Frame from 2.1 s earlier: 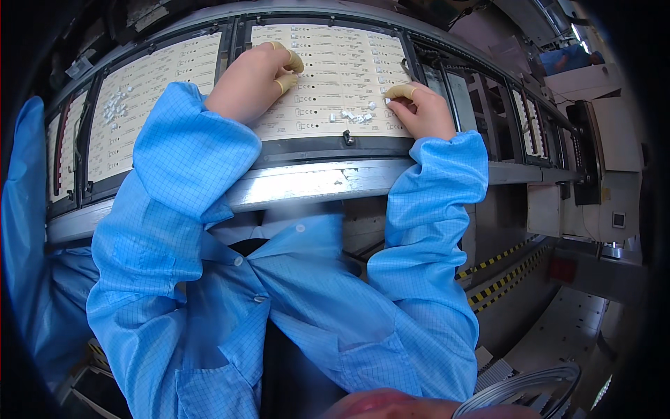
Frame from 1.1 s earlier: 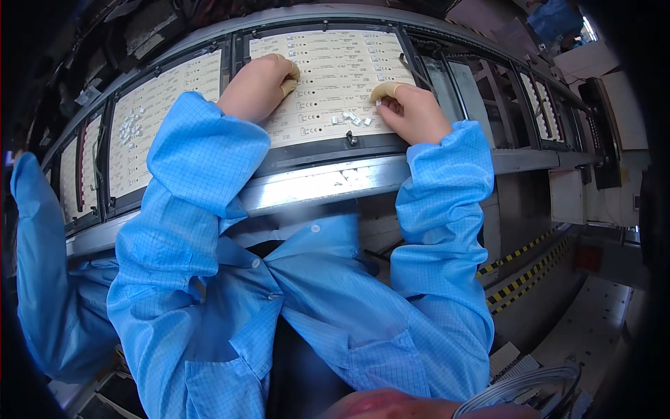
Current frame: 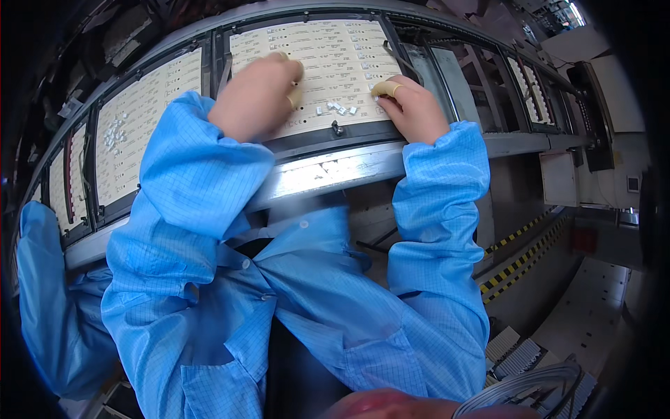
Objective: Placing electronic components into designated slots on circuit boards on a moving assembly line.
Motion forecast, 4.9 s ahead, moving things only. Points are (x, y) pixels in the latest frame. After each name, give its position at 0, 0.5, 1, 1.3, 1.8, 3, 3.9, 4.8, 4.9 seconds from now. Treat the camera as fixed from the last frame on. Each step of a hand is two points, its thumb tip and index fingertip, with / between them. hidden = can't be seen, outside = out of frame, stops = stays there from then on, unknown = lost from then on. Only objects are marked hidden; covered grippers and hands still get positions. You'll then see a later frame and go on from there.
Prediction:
small white connector: hidden (295, 80) (260, 61) (244, 45) (261, 52) hidden hidden hidden hidden
small white connector: hidden (330, 105) (304, 89) (290, 80) hidden hidden hidden hidden hidden
small white connector: hidden hidden hidden hidden hidden hidden (345, 89) (299, 106) (299, 107)
left hand: (290, 89)/(290, 79) (288, 85)/(292, 76) (260, 50)/(276, 54) (235, 37)/(258, 38) (252, 46)/(268, 40) (282, 79)/(284, 64) (284, 97)/(285, 90) (259, 66)/(263, 56) (261, 67)/(266, 56)
right hand: (381, 99)/(377, 91) (334, 107)/(331, 95) (322, 86)/(317, 77) (293, 84)/(285, 74) (296, 85)/(289, 78) (345, 91)/(343, 73) (346, 90)/(339, 81) (307, 106)/(294, 90) (307, 105)/(294, 90)

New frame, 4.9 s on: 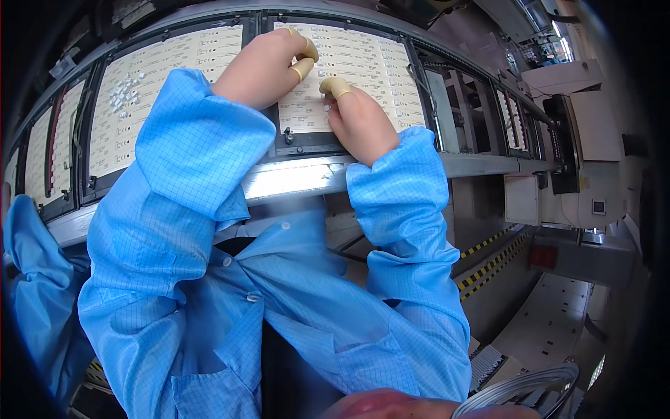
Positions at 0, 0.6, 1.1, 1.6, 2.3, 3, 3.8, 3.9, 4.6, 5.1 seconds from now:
small white connector: hidden (376, 118) (401, 119) (393, 119) (390, 119) hidden hidden hidden hidden hidden
left hand: (305, 61)/(310, 52) (342, 110)/(352, 102) (357, 114)/(365, 109) (323, 101)/(325, 92) (314, 117)/(318, 109) (323, 114)/(324, 109) outside outside outside outside
right hand: (334, 107)/(326, 90) (386, 124)/(385, 110) (402, 121)/(404, 114) (396, 119)/(395, 114) (395, 119)/(398, 115) (404, 142)/(402, 131) (444, 390)/outside (464, 370)/(462, 418) (540, 257)/(555, 293) (387, 169)/(405, 121)

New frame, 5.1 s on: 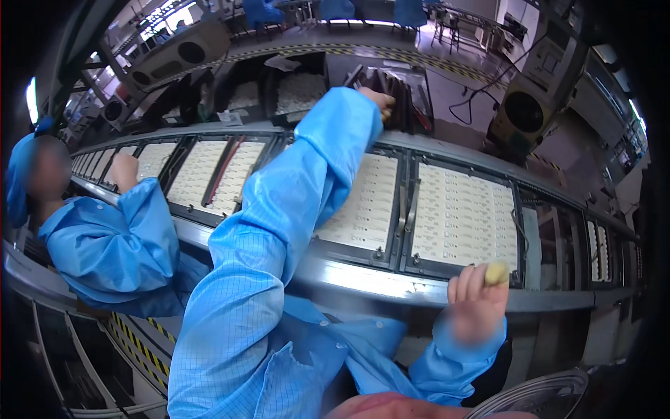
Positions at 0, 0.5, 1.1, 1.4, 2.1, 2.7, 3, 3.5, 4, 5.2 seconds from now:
black hold-down bar: (358, 75) (535, 184) (513, 214) (497, 214) (504, 221) (500, 194) (490, 203) (500, 213) (500, 226) (507, 235)
left hand: (391, 99)/(389, 108) (493, 242)/(494, 230) (476, 213)/(490, 201) (475, 206)/(491, 197) (477, 216)/(505, 197) (502, 187)/(499, 191) (494, 193)/(488, 201) (475, 199)/(494, 182) (481, 223)/(503, 201) (487, 229)/(506, 213)
right hand: (475, 299)/(491, 269) (511, 217)/(523, 201) (507, 242)/(516, 232) (495, 236)/(503, 227) (500, 238)/(507, 232) (496, 231)/(498, 218) (490, 238)/(498, 238) (496, 240)/(503, 234) (497, 244)/(504, 241) (508, 229)/(514, 228)

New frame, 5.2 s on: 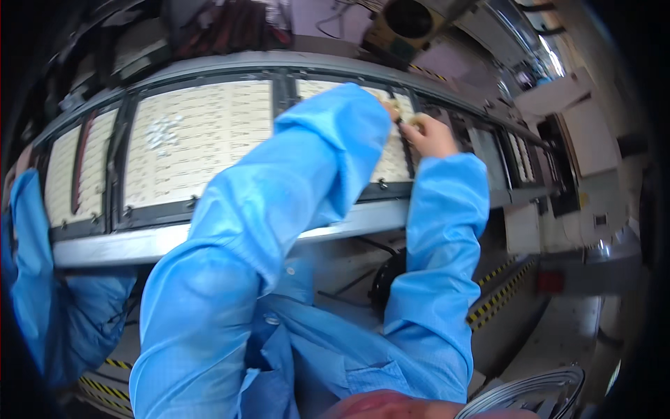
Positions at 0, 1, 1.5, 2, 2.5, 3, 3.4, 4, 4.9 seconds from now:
black carrier tray with white circuit board: (377, 141) (377, 141) (377, 141) (377, 141) (377, 141) (377, 141) (377, 141) (377, 141) (342, 131)
black hold-down bar: (402, 134) (393, 129) (393, 129) (393, 129) (393, 129) (393, 129) (393, 129) (393, 129) (382, 131)
red and black hold-down bar: hidden hidden (201, 14) (282, 157) (297, 203) (345, 115) (339, 114) (340, 129) (338, 119)
metal spring clamp arm: (411, 138) (411, 138) (411, 138) (411, 138) (411, 138) (411, 138) (411, 138) (411, 138) (396, 140)
metal spring clamp arm: hidden (295, 128) (295, 128) (295, 128) (295, 128) (303, 129) (305, 137) (315, 137) (332, 137)
left hand: (377, 132)/(395, 112) (207, 42)/(196, 51) (185, 15)/(186, 23) (261, 139)/(262, 151) (274, 174)/(275, 178) (308, 97)/(298, 89) (308, 101)/(299, 92) (341, 117)/(338, 109) (149, 132)/(153, 123)
right hand: (402, 128)/(409, 126) (412, 186)/(414, 171) (405, 175)/(406, 159) (399, 175)/(400, 143) (368, 257)/(348, 218) (348, 147)/(353, 119) (342, 142)/(346, 117) (336, 139)/(354, 116) (325, 161)/(329, 132)

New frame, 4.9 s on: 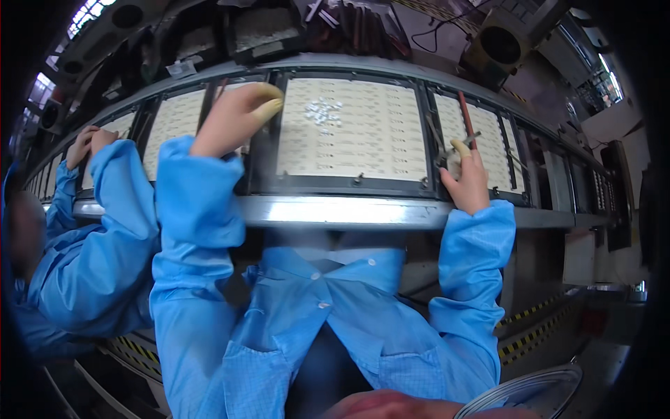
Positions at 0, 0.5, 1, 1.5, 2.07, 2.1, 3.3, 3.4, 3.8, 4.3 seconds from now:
black carrier tray with white circuit board: (479, 145) (502, 144) stops
black hold-down bar: (507, 150) (525, 152) stops
red and black hold-down bar: (469, 131) (500, 135) (498, 141) stops
metal spring clamp arm: (516, 160) (523, 161) (529, 162) stops
metal spring clamp arm: (461, 147) (476, 148) (492, 151) stops
small white connector: hidden hidden hidden (386, 82) hidden hidden (385, 102) (385, 103) (378, 96) (372, 97)
left hand: (277, 106)/(278, 98) (314, 96)/(321, 86) (320, 102)/(325, 93) (314, 84)/(314, 82) (304, 62)/(307, 65) (304, 62)/(307, 65) (297, 106)/(306, 108) (295, 102)/(304, 105) (271, 83)/(284, 86) (289, 87)/(294, 80)
right hand: (447, 169)/(455, 142) (482, 160)/(487, 136) (349, 109)/(341, 98) (387, 85)/(387, 79) (402, 94)/(399, 91) (401, 93)/(398, 89) (386, 104)/(386, 98) (386, 104)/(386, 98) (381, 96)/(381, 93) (377, 97)/(374, 94)

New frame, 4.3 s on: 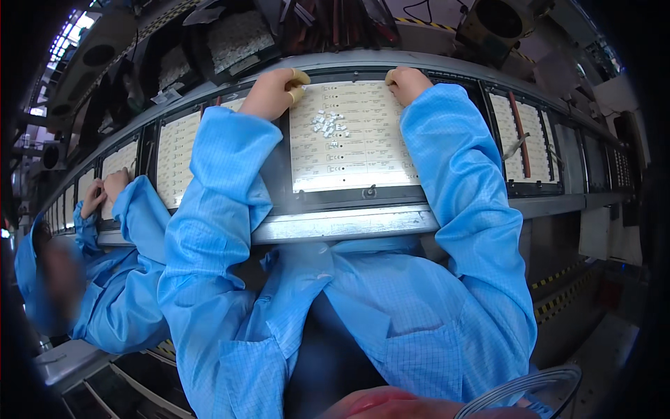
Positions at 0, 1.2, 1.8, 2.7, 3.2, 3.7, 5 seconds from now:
small white connector: hidden (386, 102) (404, 92) (397, 95) hidden hidden hidden
small white connector: hidden hidden hidden hidden hidden (367, 104) (401, 104)
left hand: (301, 90)/(305, 82) (320, 90)/(321, 83) (324, 89)/(324, 85) (329, 115)/(328, 106) (329, 111)/(326, 104) (327, 91)/(328, 89) (329, 97)/(329, 92)
right hand: (394, 86)/(390, 82) (386, 109)/(379, 101) (407, 95)/(401, 87) (399, 96)/(398, 92) (347, 112)/(339, 105) (368, 105)/(363, 100) (405, 104)/(401, 99)

